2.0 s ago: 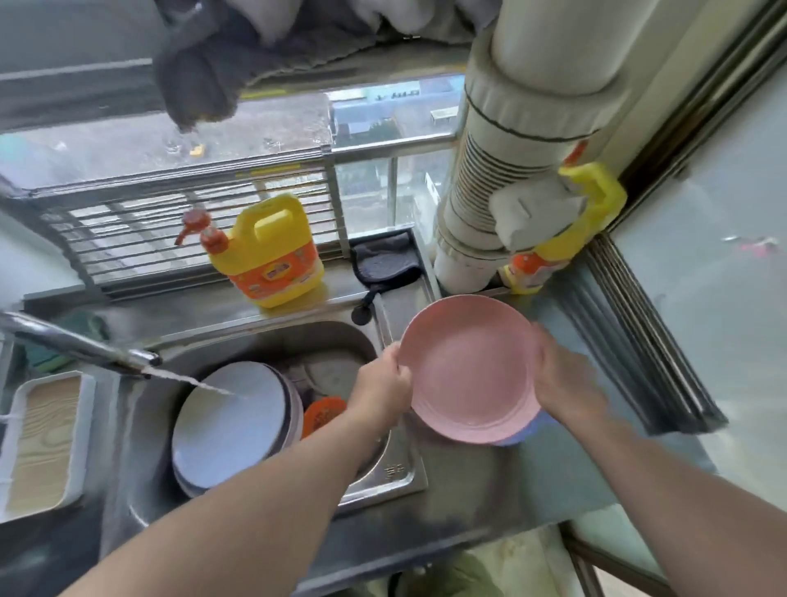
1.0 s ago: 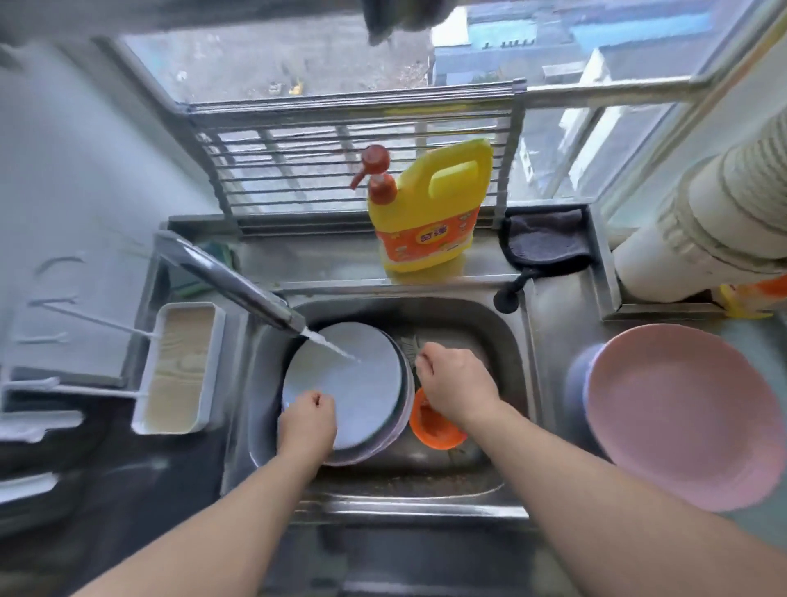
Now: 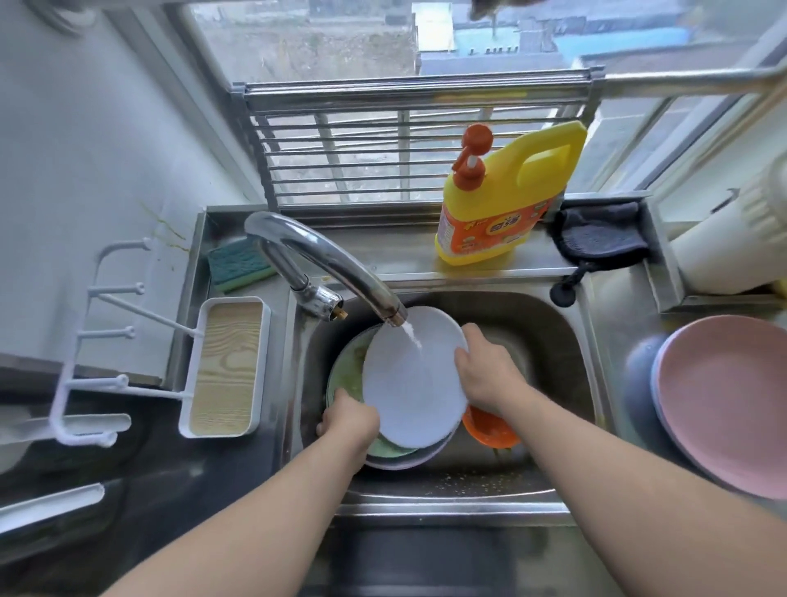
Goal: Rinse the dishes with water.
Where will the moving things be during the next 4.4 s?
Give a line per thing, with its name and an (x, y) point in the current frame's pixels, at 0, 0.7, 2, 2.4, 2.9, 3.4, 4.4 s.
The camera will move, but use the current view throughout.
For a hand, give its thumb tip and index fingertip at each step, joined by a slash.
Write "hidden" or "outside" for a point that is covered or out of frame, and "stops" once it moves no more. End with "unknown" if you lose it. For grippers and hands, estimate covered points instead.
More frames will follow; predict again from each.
white plate: (416, 377) (413, 387) (439, 341) (495, 384) (400, 342) (485, 375) (397, 385)
left hand: (367, 408)/(347, 393) (348, 336)/(362, 332) (374, 360)/(377, 353) (425, 395)/(434, 401) (317, 329)/(323, 337) (419, 396)/(429, 381) (353, 376)/(370, 395)
right hand: (463, 349)/(465, 352) (477, 401)/(471, 391) (512, 299)/(497, 311) (559, 342)/(551, 355) (480, 336)/(480, 355) (564, 325)/(550, 344) (442, 337)/(427, 346)

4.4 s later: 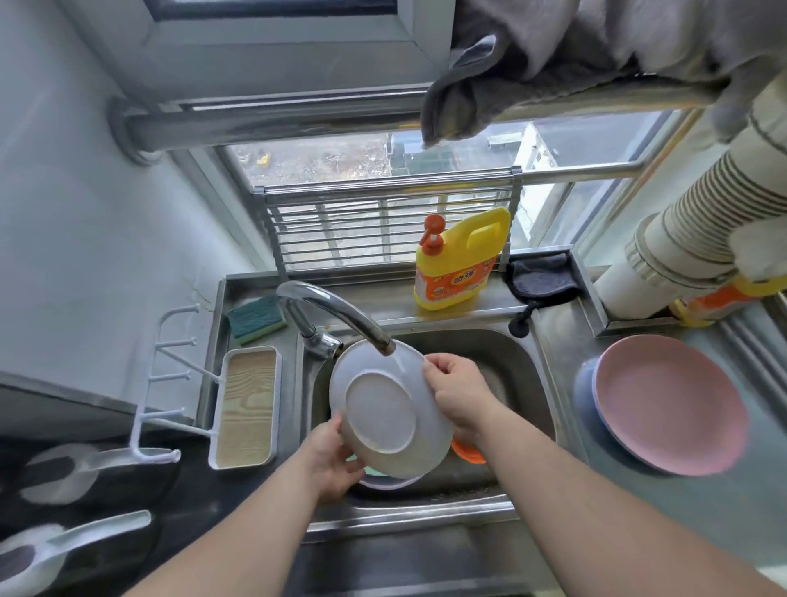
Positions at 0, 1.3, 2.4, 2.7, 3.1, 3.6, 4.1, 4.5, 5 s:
white plate: (391, 407) (454, 407) (370, 415) (425, 407) (430, 393) (423, 420) (400, 388) (450, 413) (489, 428)
left hand: (355, 405)/(370, 421) (401, 370)/(411, 367) (359, 425)/(368, 442) (389, 395)/(373, 387) (395, 400)/(409, 412) (368, 390)/(377, 401) (346, 383)/(358, 384) (407, 433)/(420, 433) (430, 435)/(443, 442)
right hand: (423, 365)/(412, 372) (507, 405)/(496, 395) (394, 366)/(386, 347) (477, 405)/(456, 367) (486, 382)/(481, 388) (474, 410)/(464, 423) (458, 372)/(444, 384) (503, 382)/(492, 386) (560, 398)/(550, 396)

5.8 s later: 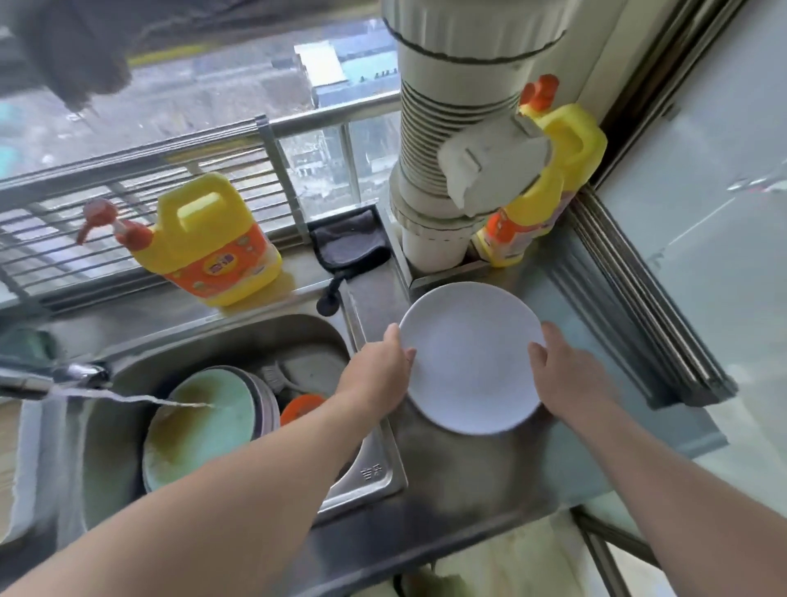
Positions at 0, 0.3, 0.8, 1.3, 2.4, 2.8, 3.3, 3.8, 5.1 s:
green plate: (199, 427) (199, 427) (210, 434) (217, 423) (234, 396) (216, 425) (194, 392) (248, 423) (224, 411)
left hand: (409, 344)/(395, 327) (362, 368)/(366, 355) (169, 496)/(158, 472) (160, 490)/(144, 471) (145, 423)/(193, 427) (105, 400)/(141, 412) (105, 418)/(116, 404) (156, 420)/(168, 435) (135, 432)/(182, 446)
right hand: (537, 344)/(545, 327) (449, 336)/(443, 315) (248, 415)/(256, 416) (220, 401)/(226, 379) (222, 344)/(231, 351) (263, 444)/(250, 452) (207, 349)/(225, 363) (309, 418)/(295, 436) (212, 378)/(210, 393)

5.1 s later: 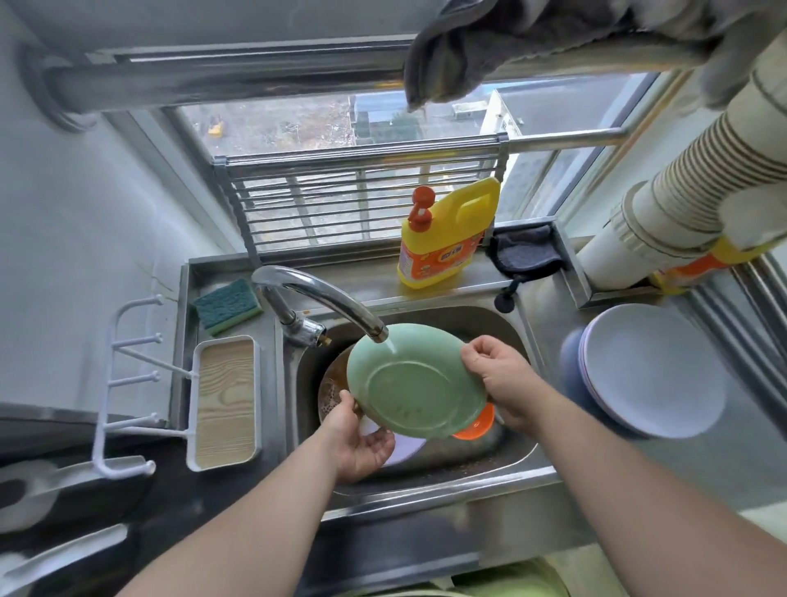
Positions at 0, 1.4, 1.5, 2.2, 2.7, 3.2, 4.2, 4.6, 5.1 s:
green plate: (417, 380) (449, 372) (447, 381) (374, 380) (436, 353) (348, 357) (429, 363) (428, 379) (410, 381)
left hand: (348, 385)/(384, 405) (395, 343)/(415, 355) (395, 348)/(413, 364) (315, 391)/(332, 394) (371, 336)/(383, 344) (294, 305)/(304, 314) (356, 337)/(380, 357) (356, 353)/(400, 374) (363, 417)/(366, 388)
right hand: (459, 349)/(464, 361) (489, 378)/(479, 383) (489, 390)/(473, 395) (433, 320)/(418, 354) (510, 326)/(483, 337) (413, 349)/(391, 369) (505, 339)/(488, 354) (491, 348)/(477, 358) (468, 372)/(472, 352)

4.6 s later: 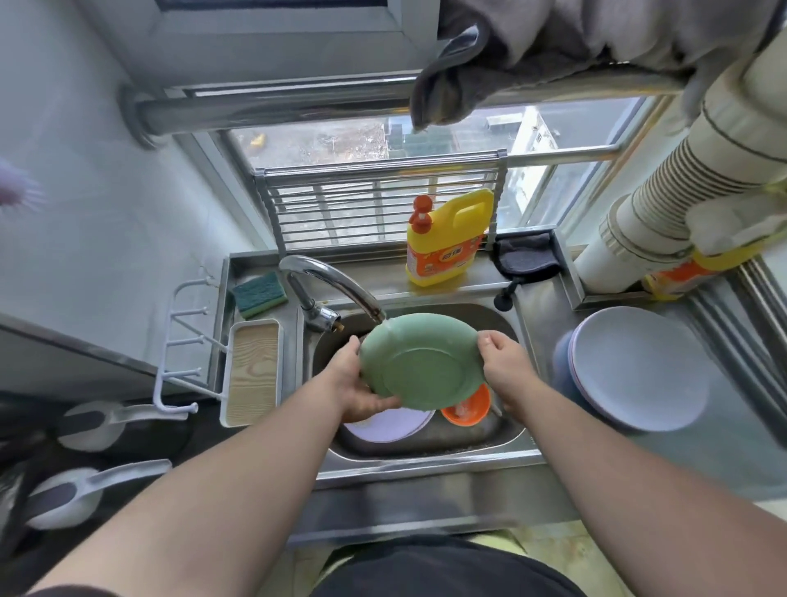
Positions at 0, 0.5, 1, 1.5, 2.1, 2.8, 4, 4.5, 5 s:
green plate: (423, 361) (408, 362) (399, 355) (428, 356) (381, 351) (468, 364) (636, 367) stops
purple plate: (389, 418) (389, 418) (389, 418) (389, 418) (389, 418) (389, 418) (389, 418) (389, 418) (389, 380)
left hand: (363, 335)/(399, 356) (363, 386)/(370, 366) (360, 376)/(367, 372) (391, 373)/(410, 387) (318, 360)/(328, 352) (434, 409)/(438, 409) (572, 343)/(570, 340) (430, 403)/(436, 411) (368, 424)/(371, 420)
right hand: (480, 336)/(467, 345) (459, 357)/(467, 342) (441, 347)/(441, 331) (465, 305)/(469, 313) (436, 344)/(433, 351) (501, 307)/(508, 332) (704, 389)/(707, 374) (502, 343)/(494, 340) (443, 379)/(444, 358)

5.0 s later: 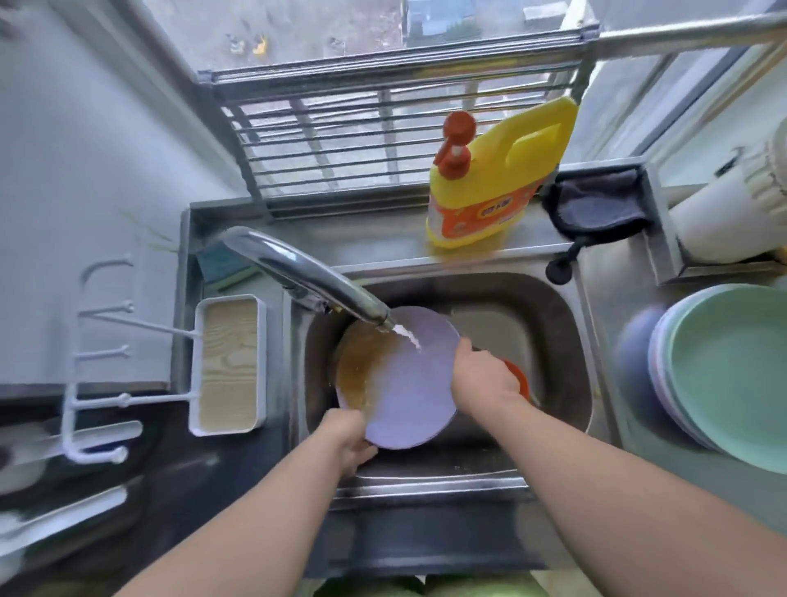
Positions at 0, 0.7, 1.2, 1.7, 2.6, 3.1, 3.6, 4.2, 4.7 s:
purple plate: (401, 377) (426, 387) (418, 379) (379, 355) (428, 381) (400, 364) (393, 364) (488, 365) (477, 350)
left hand: (375, 424)/(379, 418) (361, 440)/(385, 437) (346, 401)/(352, 380) (315, 382)/(308, 367) (369, 378)/(378, 387) (331, 371)/(377, 392) (335, 390)/(372, 402) (406, 341)/(417, 350) (405, 328)/(420, 323)
right hand: (471, 372)/(472, 341) (480, 346)/(483, 358) (500, 387)/(502, 377) (458, 337)/(456, 339) (544, 380)/(511, 373) (435, 350)/(437, 366) (433, 310)/(422, 336) (573, 373)/(540, 367) (547, 368)/(530, 372)

